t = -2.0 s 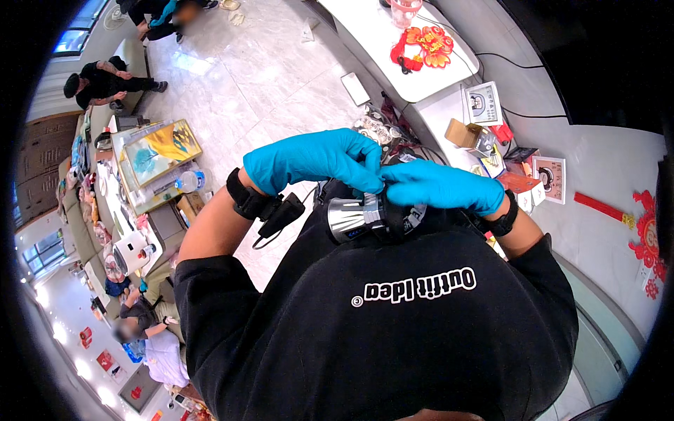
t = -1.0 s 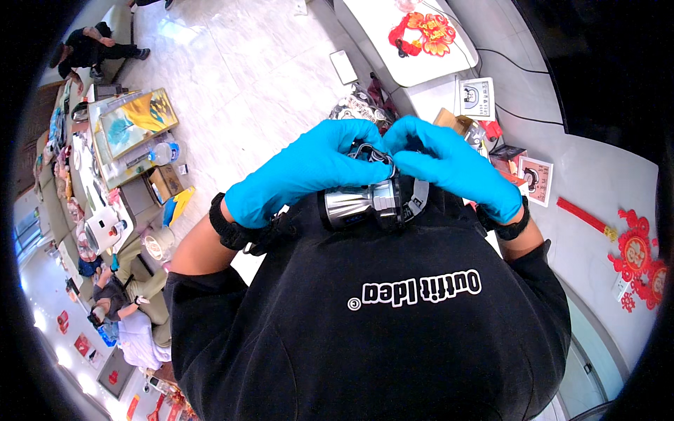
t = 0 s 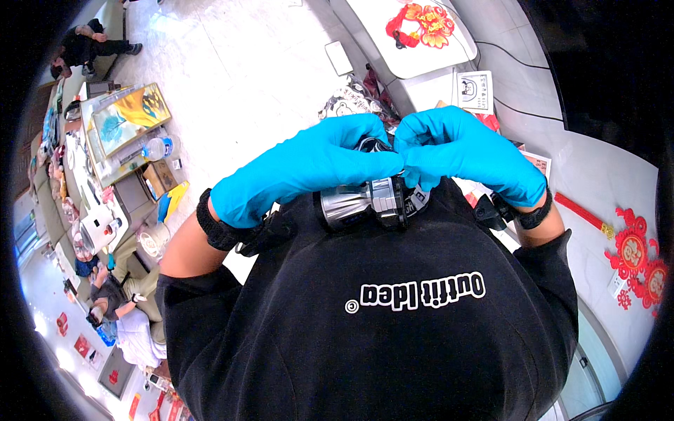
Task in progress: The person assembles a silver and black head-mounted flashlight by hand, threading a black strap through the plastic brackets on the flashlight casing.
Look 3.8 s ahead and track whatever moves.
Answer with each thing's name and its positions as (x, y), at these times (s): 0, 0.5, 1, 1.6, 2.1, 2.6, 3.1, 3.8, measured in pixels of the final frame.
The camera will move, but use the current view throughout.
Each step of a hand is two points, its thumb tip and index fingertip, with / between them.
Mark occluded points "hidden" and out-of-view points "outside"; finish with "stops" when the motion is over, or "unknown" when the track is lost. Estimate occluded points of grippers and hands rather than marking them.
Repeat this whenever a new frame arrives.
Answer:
silver and black headlamp: (363, 202) (366, 201) (368, 198) (373, 196) (386, 204) (368, 205) (370, 191) (372, 205)
black and grey lettered strap: (398, 174) (409, 191) (389, 161) (384, 152) (378, 180) (380, 178) (372, 147) (353, 182)
left hand: (396, 167)/(393, 154) (396, 167)/(391, 159) (389, 171)/(386, 158) (383, 162)/(386, 147) (377, 194)/(384, 175) (368, 181)/(372, 172) (371, 155)/(370, 140) (352, 201)/(359, 185)
right hand: (404, 159)/(397, 157) (403, 168)/(403, 163) (407, 170)/(403, 157) (404, 161)/(403, 149) (407, 191)/(403, 180) (400, 189)/(395, 179) (397, 161)/(399, 154) (394, 198)/(391, 183)

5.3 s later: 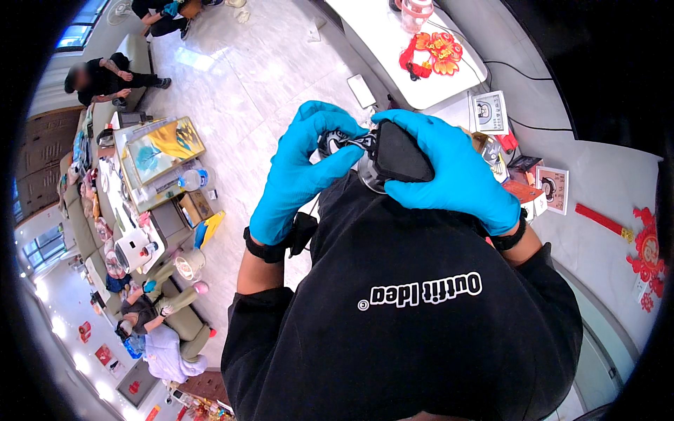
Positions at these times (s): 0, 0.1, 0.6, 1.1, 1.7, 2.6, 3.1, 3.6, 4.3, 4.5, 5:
silver and black headlamp: (392, 158) (395, 159) (375, 147) (350, 181) (360, 193) (339, 182) (284, 190) (251, 189) (240, 176) (235, 147) (197, 140)
black and grey lettered strap: (341, 142) (348, 138) (334, 125) (307, 189) (316, 194) (286, 154) (241, 169) (223, 165) (225, 150) (236, 115) (210, 116)
left hand: (352, 153)/(354, 130) (355, 149)/(359, 126) (345, 146)/(337, 124) (324, 193)/(314, 187) (188, 341)/(171, 348) (297, 158)/(295, 131) (245, 177)/(244, 151) (224, 192)/(216, 177) (208, 172)/(194, 141) (236, 181)/(185, 147) (216, 170)/(180, 135)
right hand: (392, 185)/(387, 119) (396, 181)/(388, 120) (378, 167)/(369, 109) (358, 196)/(334, 148) (370, 206)/(337, 158) (348, 183)/(324, 133) (290, 208)/(279, 140) (248, 212)/(253, 150) (248, 184)/(237, 130) (236, 165)/(263, 107) (232, 179)/(225, 134)

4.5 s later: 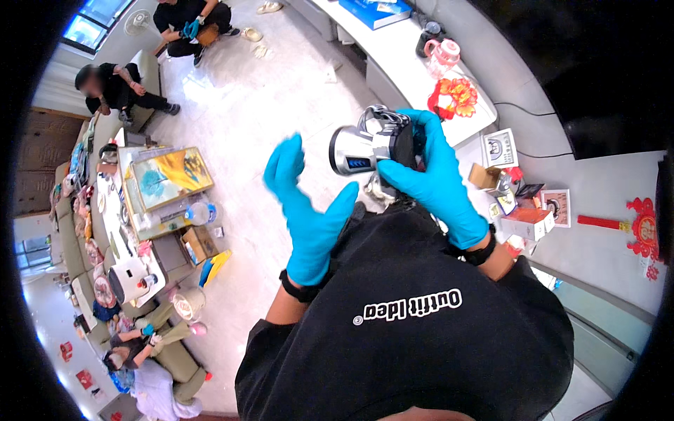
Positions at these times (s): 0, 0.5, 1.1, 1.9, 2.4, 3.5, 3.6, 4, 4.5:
silver and black headlamp: (371, 151) (328, 134) (363, 157) (331, 187) (338, 185) (334, 185) (331, 186) (340, 191) (348, 204)
black and grey lettered strap: (379, 118) (371, 109) (435, 168) (383, 183) (388, 173) (372, 150) (375, 149) (367, 157) (389, 199)
left hand: (355, 188)/(298, 142) (347, 170)/(301, 125) (368, 193)/(348, 138) (341, 213)/(311, 168) (349, 201)/(317, 162) (353, 197)/(314, 165) (349, 194)/(309, 165) (356, 202)/(315, 170) (365, 222)/(328, 179)
right hand: (378, 166)/(401, 118) (385, 177)/(389, 130) (422, 193)/(413, 143) (393, 186)/(379, 171) (408, 180)/(383, 166) (391, 172)/(398, 163) (392, 173)/(399, 166) (395, 180)/(400, 163) (388, 217)/(380, 176)

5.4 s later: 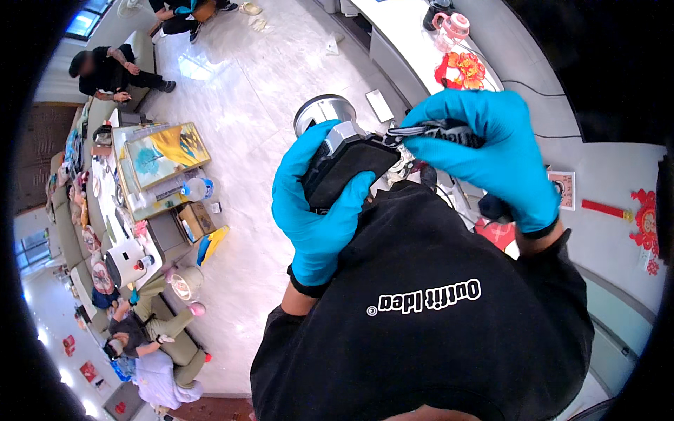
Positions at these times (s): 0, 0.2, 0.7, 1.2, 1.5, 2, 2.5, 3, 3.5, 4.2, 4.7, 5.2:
silver and black headlamp: (342, 154) (343, 154) (352, 144) (350, 145) (366, 145) (454, 126) (525, 185) (527, 206) (538, 182) (539, 183) (552, 180) (556, 182)
black and grey lettered strap: (434, 133) (426, 138) (416, 121) (401, 126) (406, 124) (475, 100) (521, 145) (539, 177) (540, 156) (537, 149) (543, 147) (531, 145)
left hand: (366, 176)/(314, 133) (367, 174)/(317, 131) (372, 162)/(325, 120) (373, 166)/(323, 122) (385, 165)/(342, 120) (458, 159)/(434, 100) (505, 148)/(530, 129) (537, 174)/(546, 164) (533, 157)/(544, 146) (534, 153)/(548, 143) (541, 159)/(550, 130) (538, 142)/(534, 140)
right hand: (419, 147)/(414, 123) (424, 151)/(421, 128) (419, 134)/(411, 106) (420, 138)/(407, 121) (433, 150)/(418, 139) (465, 166)/(497, 129) (523, 210)/(536, 161) (530, 231)/(534, 172) (536, 204)/(544, 159) (535, 199)/(547, 157) (543, 198)/(560, 159) (544, 197)/(562, 158)

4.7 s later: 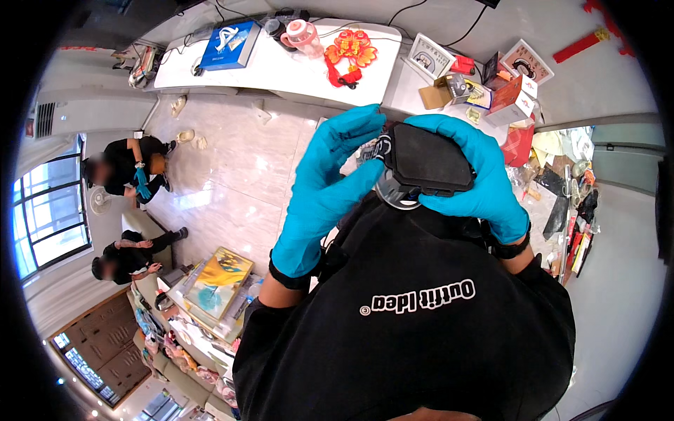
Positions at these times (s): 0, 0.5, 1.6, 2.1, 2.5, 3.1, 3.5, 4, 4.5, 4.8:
silver and black headlamp: (421, 164) (429, 160) (431, 161) (431, 168) (431, 176) (437, 166) (444, 170) (440, 168) stops
black and grey lettered strap: (373, 151) (366, 155) (350, 149) (352, 162) (350, 171) (374, 159) (360, 171) stops
left hand: (379, 168)/(370, 115) (362, 153)/(376, 133) (376, 163)/(373, 133) (373, 180)/(370, 142) (372, 179)/(365, 154) (374, 173)/(377, 150) (378, 175)/(376, 149) (378, 172)/(373, 146) (380, 184)/(375, 154) (378, 183)/(373, 156)
right hand: (420, 199)/(419, 123) (422, 195)/(419, 121) (429, 195)/(422, 121) (428, 204)/(419, 130) (429, 212)/(420, 134) (432, 200)/(433, 123) (439, 207)/(435, 127) (438, 205)/(430, 127) (435, 205)/(423, 129) (439, 208)/(422, 130)

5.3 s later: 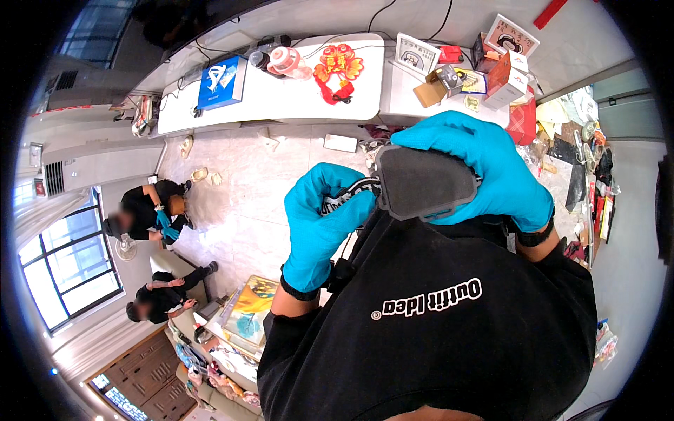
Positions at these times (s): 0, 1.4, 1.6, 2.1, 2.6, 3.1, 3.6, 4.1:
silver and black headlamp: (424, 183) (428, 182) (424, 187) (423, 171) (443, 162) (438, 154) (431, 180) (433, 157)
black and grey lettered strap: (349, 195) (369, 176) (366, 169) (374, 147) (400, 152) (392, 140) (383, 175) (384, 139)
left hand: (366, 194)/(357, 180) (363, 152)/(365, 160) (358, 133)/(363, 143) (362, 111)/(363, 133) (390, 134)/(391, 129) (400, 179)/(363, 102) (381, 186)/(389, 157) (372, 183)/(368, 170)
right hand: (429, 213)/(401, 141) (430, 221)/(409, 143) (426, 228)/(406, 151) (424, 205)/(415, 134) (452, 186)/(435, 125) (446, 182)/(428, 110) (446, 195)/(415, 135) (434, 193)/(432, 116)

